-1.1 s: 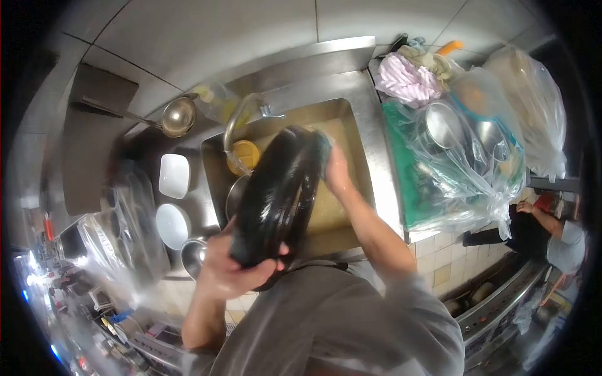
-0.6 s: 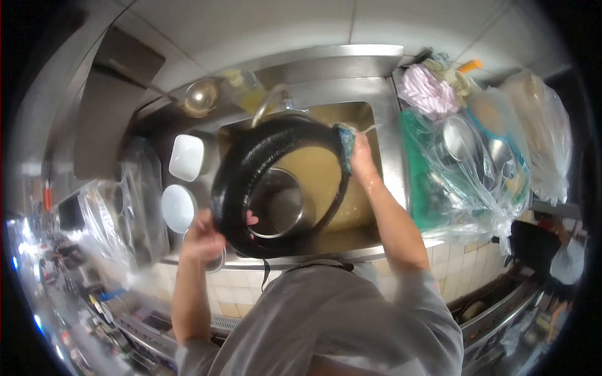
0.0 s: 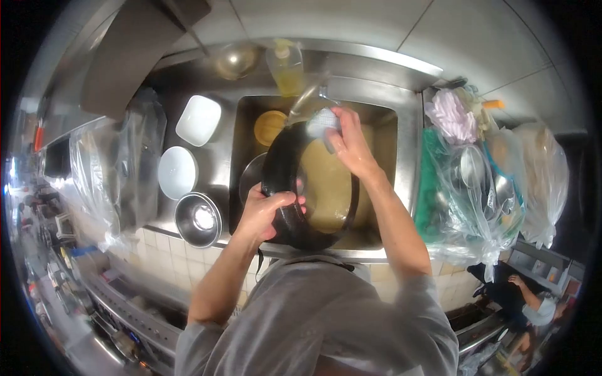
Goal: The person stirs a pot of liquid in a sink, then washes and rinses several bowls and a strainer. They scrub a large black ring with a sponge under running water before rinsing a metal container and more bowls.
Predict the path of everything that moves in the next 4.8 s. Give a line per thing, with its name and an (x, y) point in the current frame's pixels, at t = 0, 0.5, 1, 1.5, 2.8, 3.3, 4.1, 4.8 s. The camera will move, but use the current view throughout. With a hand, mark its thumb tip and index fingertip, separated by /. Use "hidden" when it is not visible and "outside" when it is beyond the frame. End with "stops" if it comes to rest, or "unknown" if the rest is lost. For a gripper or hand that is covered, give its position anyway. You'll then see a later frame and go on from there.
large black ring: (309, 185) (313, 186) (309, 190) (306, 187) (305, 175) (305, 185) (344, 190) (332, 183)
blue-green sponge: (322, 124) (334, 132) (331, 136) (321, 139) (326, 224) (367, 186) (401, 180) (341, 134)
left hand: (294, 196)/(296, 182) (308, 198)/(311, 183) (305, 199)/(309, 188) (295, 196)/(301, 180) (269, 180)/(277, 164) (249, 224)/(256, 188) (336, 149)/(334, 138) (332, 198)/(339, 180)
right hand: (330, 131)/(335, 110) (332, 136)/(343, 110) (328, 141)/(329, 131) (323, 142)/(324, 134) (336, 229)/(339, 217) (378, 180)/(370, 172) (407, 175)/(402, 163) (355, 142)/(345, 122)

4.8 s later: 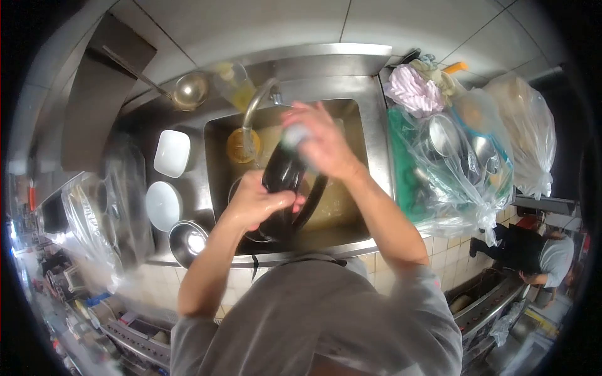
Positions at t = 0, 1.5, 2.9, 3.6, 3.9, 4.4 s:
large black ring: (292, 186) (311, 184) (292, 177) (351, 139) (390, 168) (392, 190)
blue-green sponge: (294, 137) (353, 204) (359, 90) stops
round white bowl: (164, 206) (164, 206) (164, 206) (164, 206) (164, 206) (158, 188)
left hand: (294, 200)/(298, 182) (286, 147)/(309, 159) (239, 168)/(259, 162) (243, 167)/(253, 158) (184, 201)/(170, 205) (157, 204)/(154, 201)
right hand: (304, 142)/(289, 126) (352, 204)/(350, 190) (302, 131)/(292, 113) (367, 173)/(361, 167) (377, 198)/(358, 195) (372, 218)/(348, 215)

